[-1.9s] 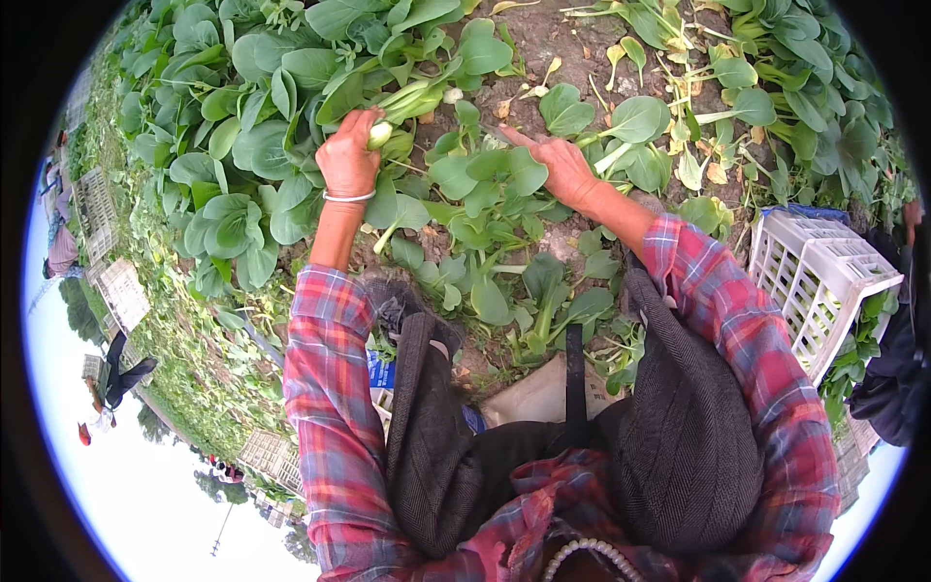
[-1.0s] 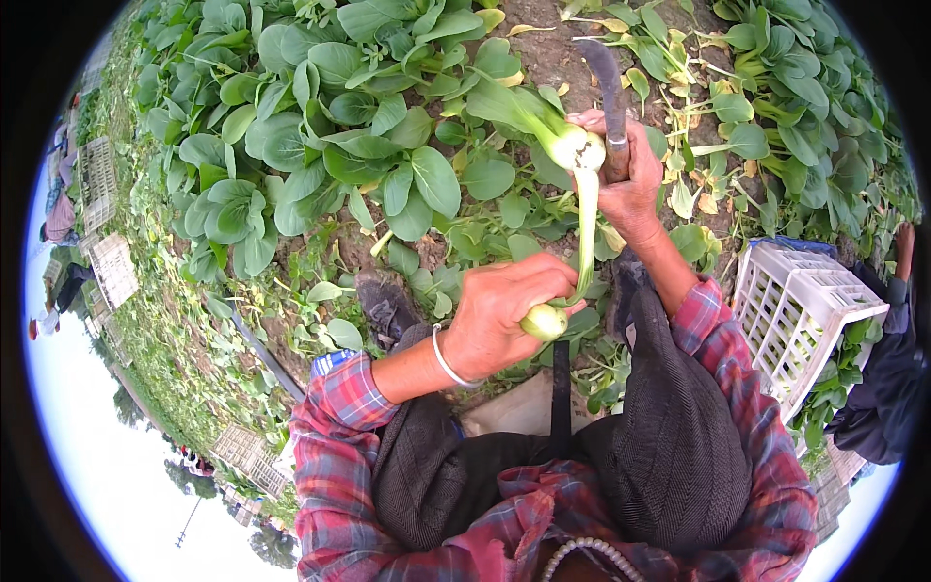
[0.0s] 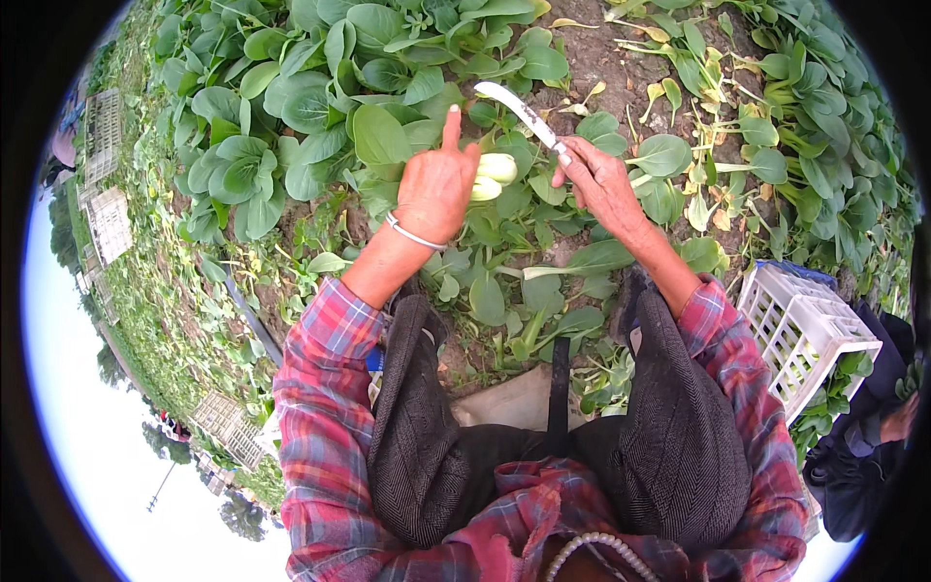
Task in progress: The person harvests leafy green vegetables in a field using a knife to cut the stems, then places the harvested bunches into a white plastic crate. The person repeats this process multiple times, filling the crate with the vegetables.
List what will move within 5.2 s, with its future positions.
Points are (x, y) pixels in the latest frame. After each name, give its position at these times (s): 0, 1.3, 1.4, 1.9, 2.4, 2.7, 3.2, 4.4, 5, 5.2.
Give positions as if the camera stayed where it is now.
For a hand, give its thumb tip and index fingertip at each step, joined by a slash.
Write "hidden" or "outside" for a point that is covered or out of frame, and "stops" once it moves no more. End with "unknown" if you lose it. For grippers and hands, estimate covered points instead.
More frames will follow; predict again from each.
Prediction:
curved harvesting knife: (535, 125) (474, 142) (471, 141) (549, 86) (643, 70) (648, 67) (663, 52) (546, 52) (690, 50) (674, 63)
bunch of bok choy: (473, 172) (406, 195) (408, 198) (431, 217) (476, 218) (513, 192) (591, 128) (487, 5) (564, 109) (581, 114)
left hand: (452, 180)/(458, 162) (395, 195)/(405, 167) (395, 200)/(405, 172) (451, 234)/(452, 196) (481, 246)/(495, 185) (530, 238)/(533, 191) (585, 150)/(589, 107) outside (557, 84)/(571, 70) (577, 100)/(581, 88)
right hand: (565, 155)/(552, 144) (506, 173)/(484, 135) (502, 171)/(479, 135) (529, 161)/(531, 117) (605, 130)/(624, 111) (624, 151)/(604, 96) (661, 86)/(626, 79) (553, 61)/(552, 33) (650, 72)/(648, 63) (637, 96)/(632, 85)

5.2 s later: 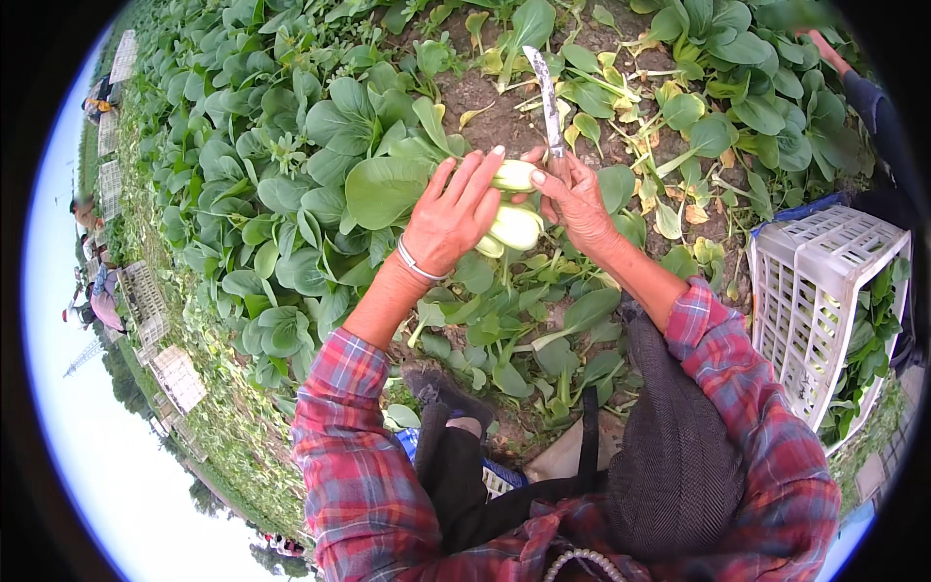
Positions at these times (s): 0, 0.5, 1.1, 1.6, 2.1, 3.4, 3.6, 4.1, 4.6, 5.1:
curved harvesting knife: (551, 116) (495, 134) (425, 148) (430, 145) (421, 137) hidden hidden hidden (473, 221) hidden
bunch of bok choy: (492, 218) (398, 146) (368, 186) (375, 191) (379, 185) (374, 219) (376, 214) (372, 217) (356, 202) (365, 219)
left hand: (484, 208)/(482, 197) (373, 162)/(403, 107) (344, 191)/(366, 153) (348, 204)/(392, 156) (353, 189)/(365, 156) (355, 215)/(364, 182) (355, 211)/(366, 179) (356, 215)/(367, 188) (348, 227)/(338, 187) (379, 257)/(355, 220)
right hand: (531, 174)/(529, 160) (509, 152)/(505, 148) (459, 174)/(439, 145) (460, 170)/(444, 143) (435, 155)/(421, 137) (469, 204)/(465, 192) (466, 199)/(466, 194) (466, 204)/(469, 201) (499, 234)/(489, 208) (435, 179)/(434, 131)

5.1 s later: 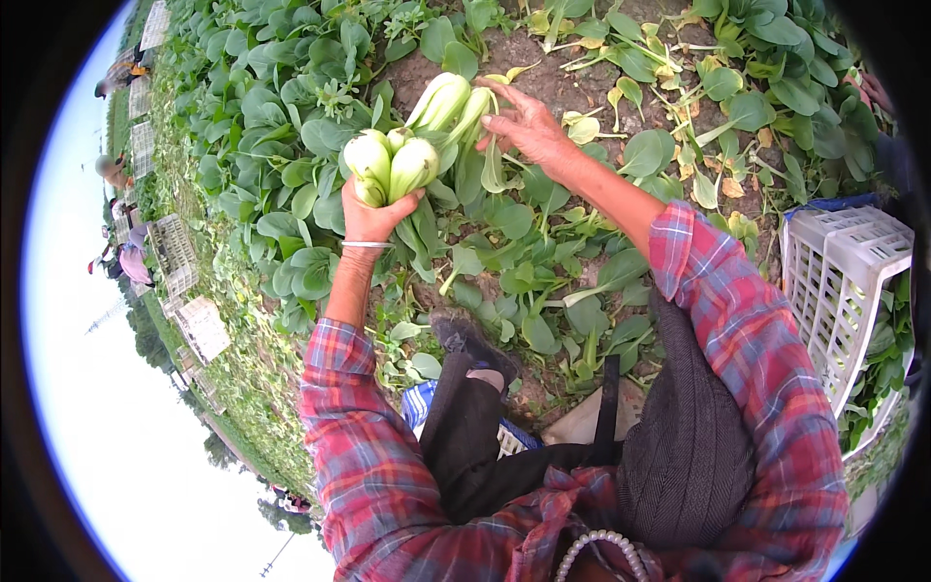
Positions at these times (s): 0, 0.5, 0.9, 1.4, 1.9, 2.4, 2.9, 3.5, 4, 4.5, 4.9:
bunch of bok choy: (407, 157) (380, 320) (371, 471) (439, 495) (492, 466) (464, 494) (457, 510) (451, 496) (468, 522) (472, 559) outside
left hand: (419, 194)/(398, 158) (376, 370)/(349, 310) (362, 507)/(347, 445) (434, 521)/(449, 490) (485, 501)/(498, 461) (470, 488)/(461, 449) (456, 513)/(406, 481) (449, 481)/(454, 438) (462, 534)/(422, 504) (464, 571)/(424, 535) outside/(357, 567)
right hand: (480, 121)/(480, 79) (444, 272)/(465, 252) outside/(381, 575) outside (422, 514)/(403, 509) (419, 567)/(379, 437) (432, 517)/(388, 479) (425, 540)/(405, 476) outside (837, 377)/(830, 380) outside/(583, 575)

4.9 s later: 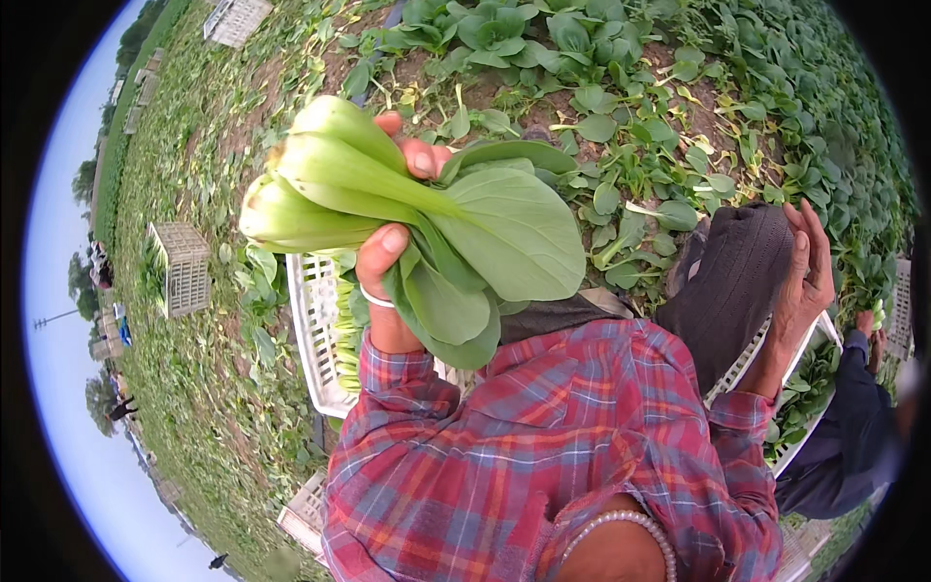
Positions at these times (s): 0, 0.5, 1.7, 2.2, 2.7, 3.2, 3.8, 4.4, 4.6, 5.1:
bunch of bok choy: (407, 215) (280, 401) (365, 291) (364, 274) hidden hidden hidden hidden hidden hidden
left hand: (389, 235)/(388, 119) (270, 398)/(259, 382) (350, 298)/(352, 328) (371, 276)/(340, 265) (494, 207)/(496, 189) (521, 199)/(516, 193) (470, 179)/(464, 178) (541, 176)/(539, 178) (508, 171)/(510, 173) (469, 49)/(479, 38)
right hand: (809, 231)/(807, 203) (651, 166)/(638, 159) (656, 187)/(646, 181) (617, 228)/(616, 220) (568, 293)/(570, 285) (564, 304)/(566, 297) (565, 248)/(569, 242) (764, 466)/(753, 490) (766, 478)/(753, 478) (759, 96)/(754, 92)

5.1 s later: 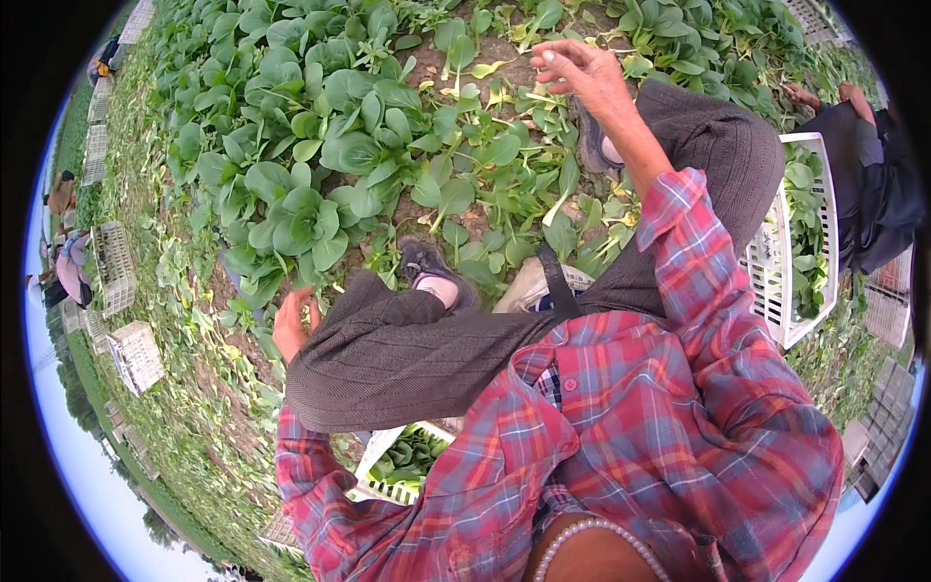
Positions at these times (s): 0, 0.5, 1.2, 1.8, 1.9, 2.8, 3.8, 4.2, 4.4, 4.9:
curved harvesting knife: hidden hidden (455, 133) (464, 153) (463, 153) (490, 108) (433, 165) (430, 174) (426, 174) (444, 189)
bunch of bok choy: hidden (399, 135) (393, 135) (398, 139) (397, 138) (421, 137) (378, 196) stops
left hand: (313, 307)/(306, 291) (462, 170)/(464, 165) (413, 149)/(416, 136) (404, 150)/(415, 134) (404, 148)/(414, 132) (413, 159)/(425, 137) (374, 206)/(373, 178) (377, 213)/(375, 186) (376, 215)/(374, 191) (376, 216)/(374, 195)
right hand: (547, 55)/(537, 49) (540, 135)/(537, 126) (472, 149)/(468, 151) (470, 166)/(474, 183) (467, 166)/(473, 185) (482, 126)/(475, 134) (444, 178)/(459, 179) (433, 185)/(448, 191) (427, 182)/(442, 183) (448, 203)/(462, 202)

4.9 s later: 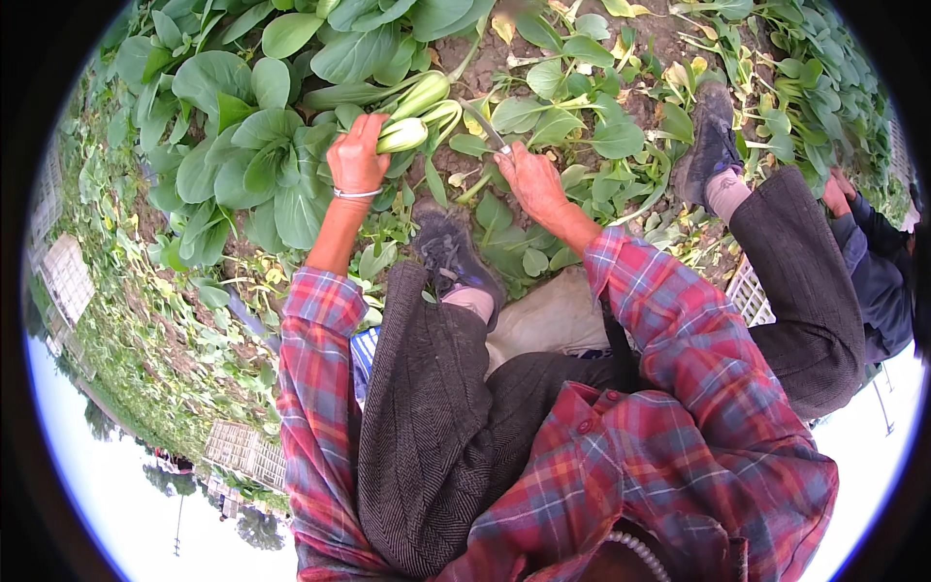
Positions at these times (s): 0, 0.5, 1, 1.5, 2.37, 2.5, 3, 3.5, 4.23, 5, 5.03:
curved harvesting knife: (492, 134) (573, 76) (613, 57) (615, 81) (706, 75) (677, 93) (655, 66) (590, 32) (506, 30) (558, 24) (553, 29)
bunch of bok choy: (393, 124) (379, 113) (471, 120) (511, 128) (465, 144) (469, 123) (570, 133) (522, 110) (445, 21) (513, 137) (509, 133)
left hand: (380, 147)/(385, 119) (382, 131)/(369, 105) (455, 139)/(463, 120) (509, 143)/(506, 128) (450, 150)/(457, 126) (458, 137)/(457, 112) (537, 168)/(559, 113) (529, 149)/(519, 86) (443, 10)/(449, 3) (509, 136)/(520, 112) (503, 134)/(514, 110)
right hand: (495, 158)/(511, 159) (556, 123)/(551, 125) (598, 102)/(607, 107) (579, 116)/(578, 94) (653, 97)/(643, 98) (652, 96)/(642, 106) (613, 112)/(604, 103) (601, 63)/(549, 69) (512, 50)/(512, 65) (568, 59)/(562, 64) (562, 65)/(558, 72)

